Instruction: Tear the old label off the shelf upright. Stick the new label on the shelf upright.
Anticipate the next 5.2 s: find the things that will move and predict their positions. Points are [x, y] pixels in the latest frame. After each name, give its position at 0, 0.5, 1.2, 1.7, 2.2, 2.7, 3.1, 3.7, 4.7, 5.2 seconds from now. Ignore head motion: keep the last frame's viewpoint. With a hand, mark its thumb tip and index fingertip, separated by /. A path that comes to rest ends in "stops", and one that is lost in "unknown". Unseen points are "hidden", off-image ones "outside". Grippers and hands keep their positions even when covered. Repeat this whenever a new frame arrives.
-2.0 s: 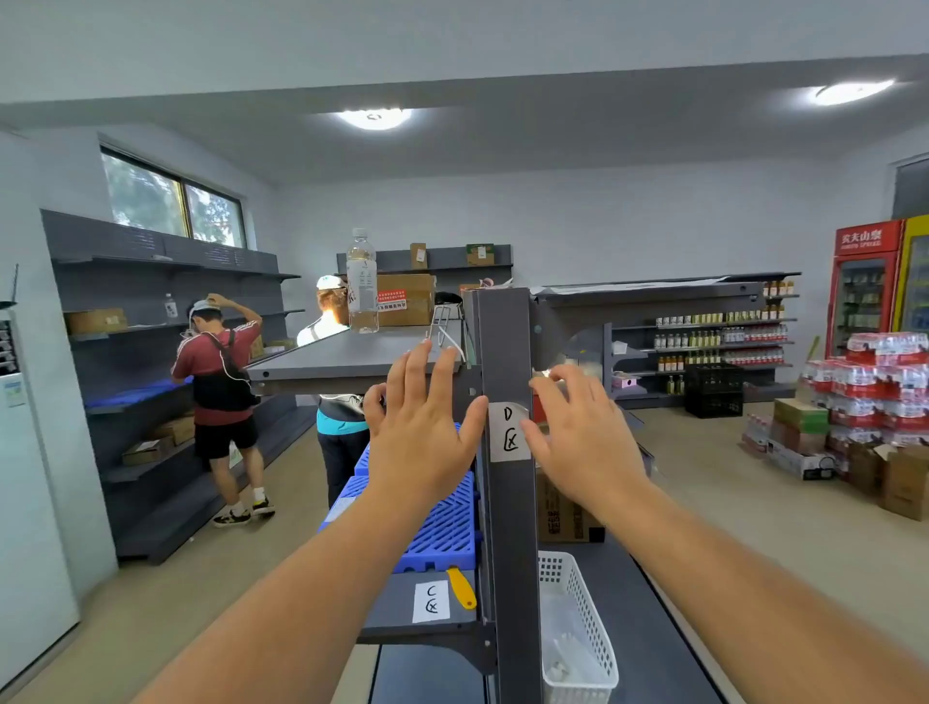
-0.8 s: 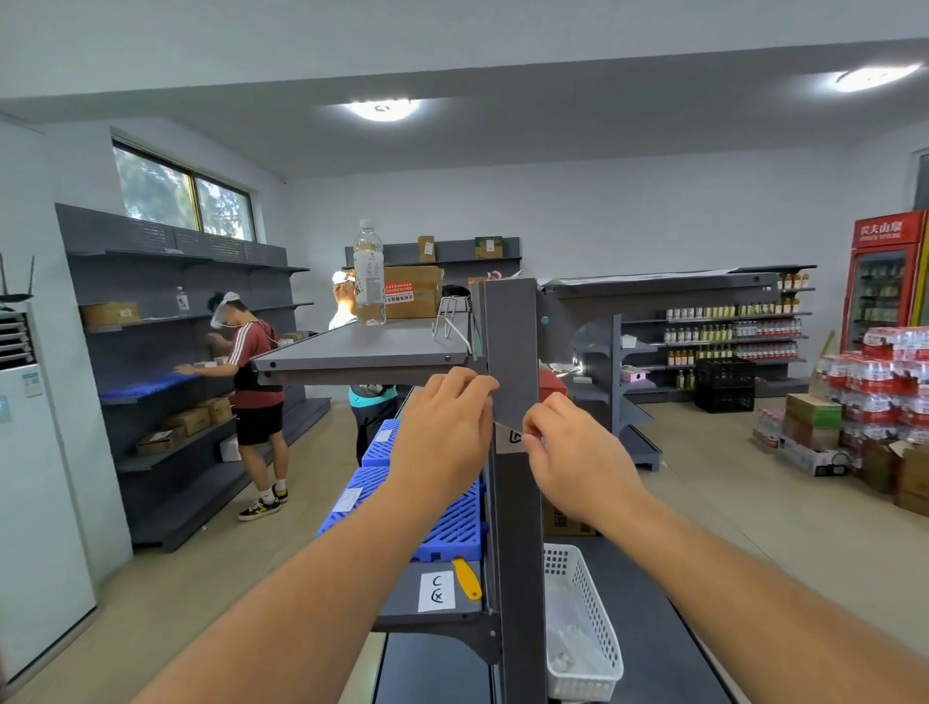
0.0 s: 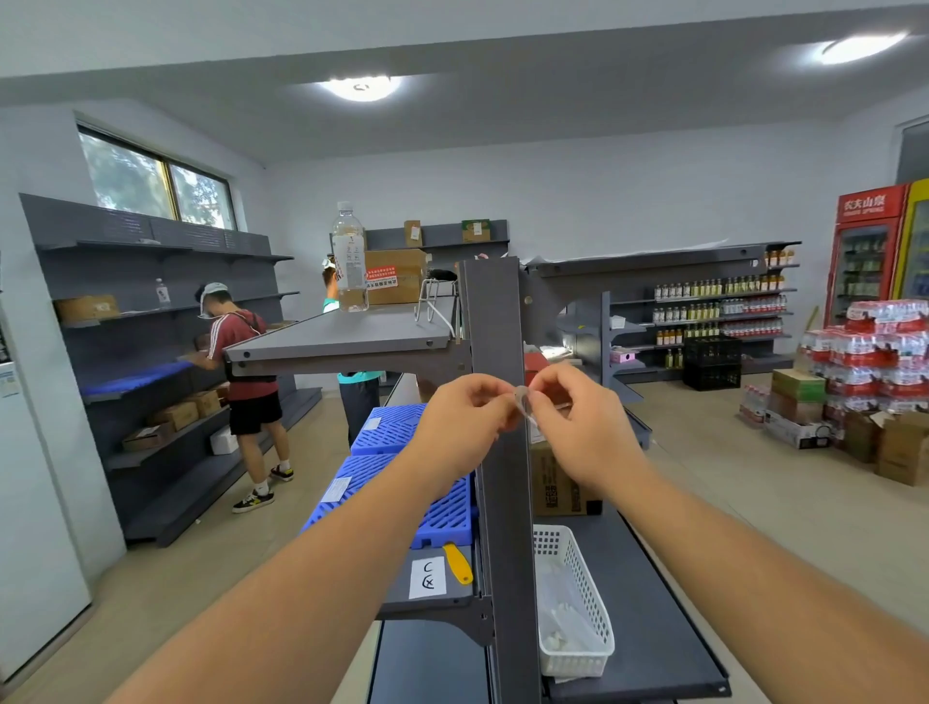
white label marked D区: [523, 404] [529, 412] [535, 411] [530, 415] [559, 453] hidden hidden hidden hidden hidden
white label marked C区: [427, 576] [427, 576] [427, 576] [427, 576] [427, 576] [427, 576] [427, 576] [437, 573] [456, 536] [471, 491]
left hand: [514, 390]/[520, 395] [523, 400]/[518, 395] [530, 418]/[532, 403] [530, 414]/[526, 412] [522, 441]/[522, 438] [451, 468]/[462, 463] [434, 482]/[444, 475] [441, 581]/[440, 560] [447, 531]/[448, 534] [468, 511]/[469, 508]
right hand: [534, 391]/[529, 395] [537, 393]/[520, 402] [540, 406]/[528, 406] [533, 414]/[525, 414] [565, 447]/[564, 443] [573, 507]/[562, 504] [568, 507]/[556, 508] [571, 485]/[559, 479] [567, 465]/[558, 468] [494, 471]/[486, 506]

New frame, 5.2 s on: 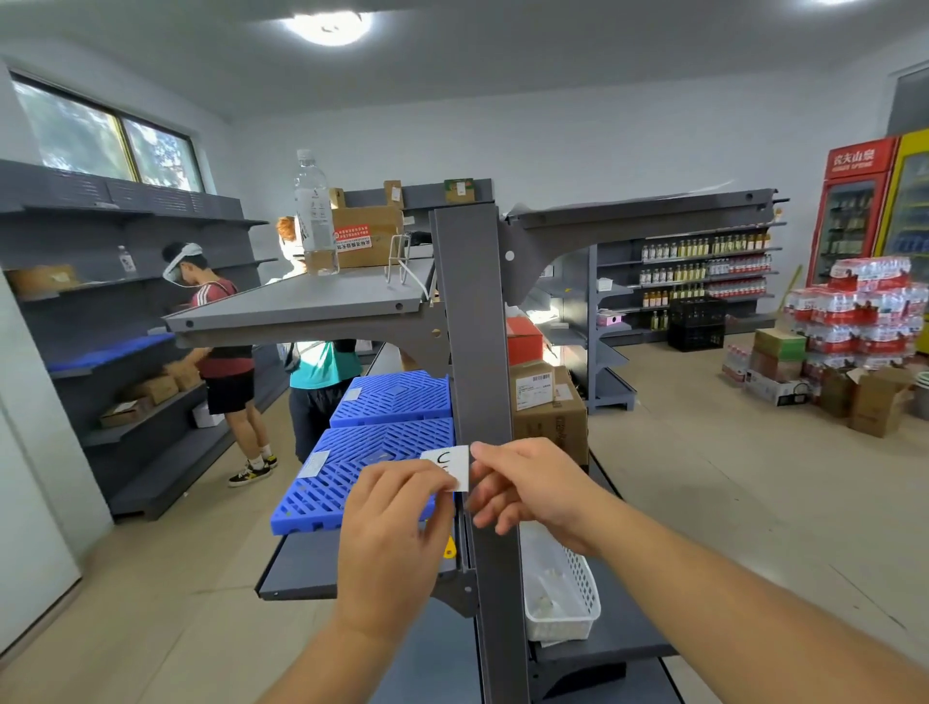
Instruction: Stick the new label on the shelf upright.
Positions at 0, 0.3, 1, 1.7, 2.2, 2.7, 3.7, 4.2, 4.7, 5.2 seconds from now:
white label marked C区: [447, 469] [456, 457] [463, 443] [472, 455] [466, 461] [489, 447] [499, 473] [482, 439] [461, 464] [424, 481]
white label backing paper: hidden hidden hidden hidden hidden hidden [505, 481] [525, 445] [580, 504] [545, 517]
left hand: [445, 491]/[446, 486] [445, 495]/[454, 480] [464, 426]/[469, 421] [474, 438]/[481, 430] [474, 446]/[476, 434] [499, 450]/[506, 440] [478, 444]/[493, 444] [450, 441]/[465, 439] [425, 456]/[439, 454] [390, 479]/[404, 478]
right hand: [473, 446]/[466, 483] [472, 446]/[466, 459] [492, 425]/[481, 432] [512, 423]/[502, 438] [507, 440]/[497, 453] [497, 435]/[487, 449] [509, 445]/[503, 457] [555, 449]/[551, 459] [586, 483]/[587, 500] [557, 509]/[562, 520]

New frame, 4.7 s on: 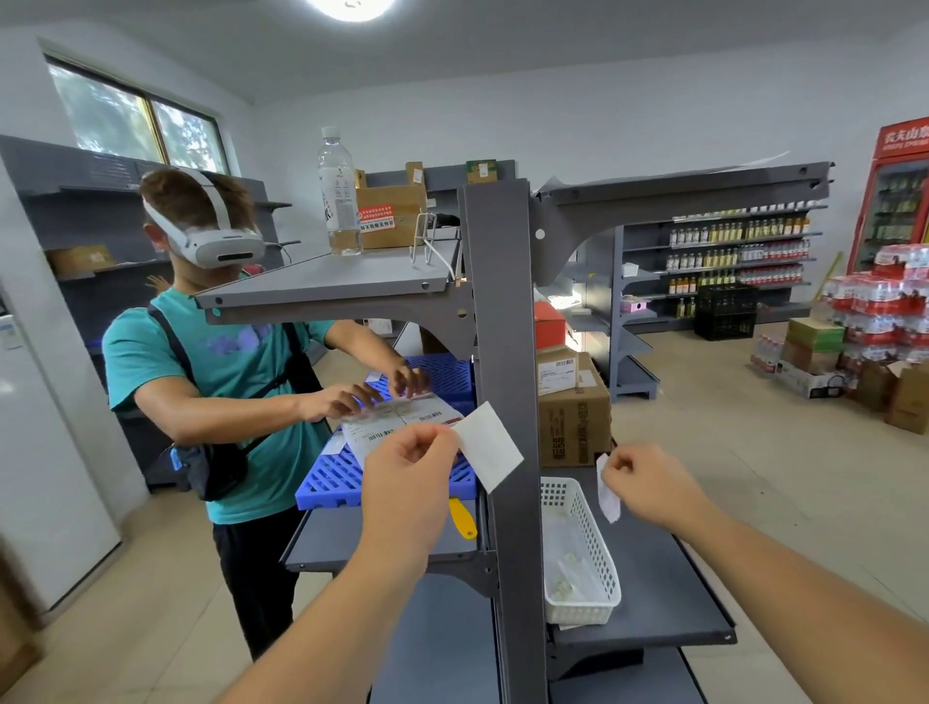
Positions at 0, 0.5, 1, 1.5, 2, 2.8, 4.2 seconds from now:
white label marked C区: [488, 446] [450, 463] [448, 465] [464, 457] [495, 424] [498, 393] [509, 359]
white label backing paper: [607, 491] [569, 503] [554, 505] [573, 570] stops
left hand: [450, 437]/[464, 436] [415, 459]/[428, 458] [415, 459]/[428, 458] [430, 450]/[444, 448] [463, 422]/[477, 423] [475, 396]/[484, 396] [489, 349]/[491, 360]
right hand: [612, 470]/[612, 487] [580, 495]/[585, 506] [572, 485]/[581, 500] [568, 436]/[568, 450] [496, 437]/[501, 432] [519, 386]/[516, 395] [524, 346]/[527, 360]

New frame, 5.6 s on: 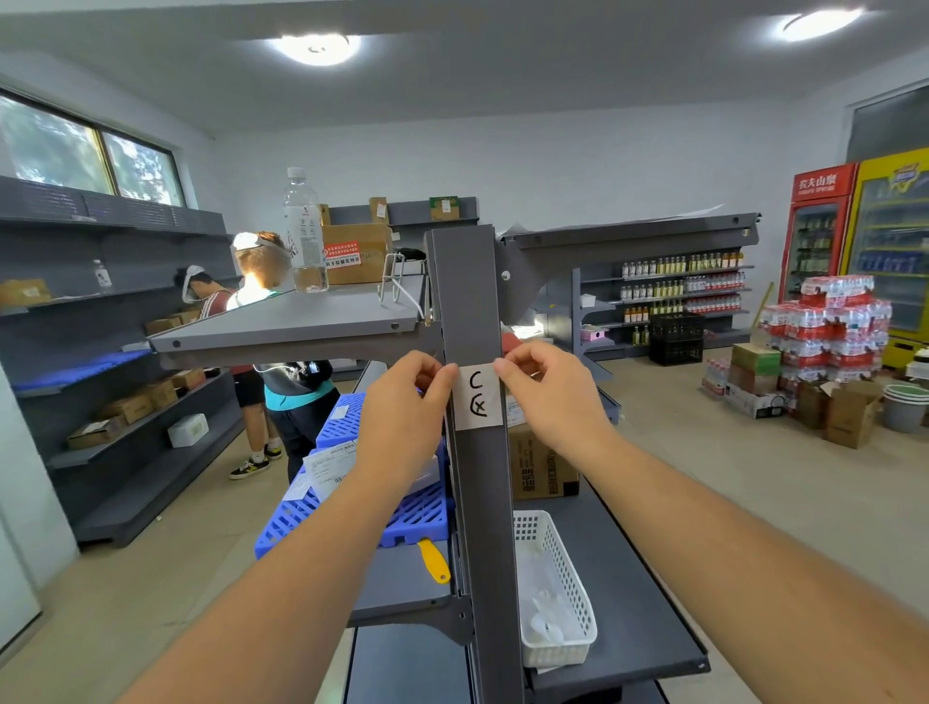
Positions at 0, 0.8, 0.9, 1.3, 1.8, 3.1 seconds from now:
left hand: [448, 362]/[443, 381] [460, 425]/[452, 431] [467, 419]/[451, 429] [467, 415]/[449, 426] [465, 416]/[452, 433] [449, 423]/[427, 465]
right hand: [501, 357]/[503, 366] [493, 423]/[506, 416] [489, 421]/[506, 413] [500, 419]/[505, 411] [502, 417]/[506, 409] [528, 380]/[530, 396]

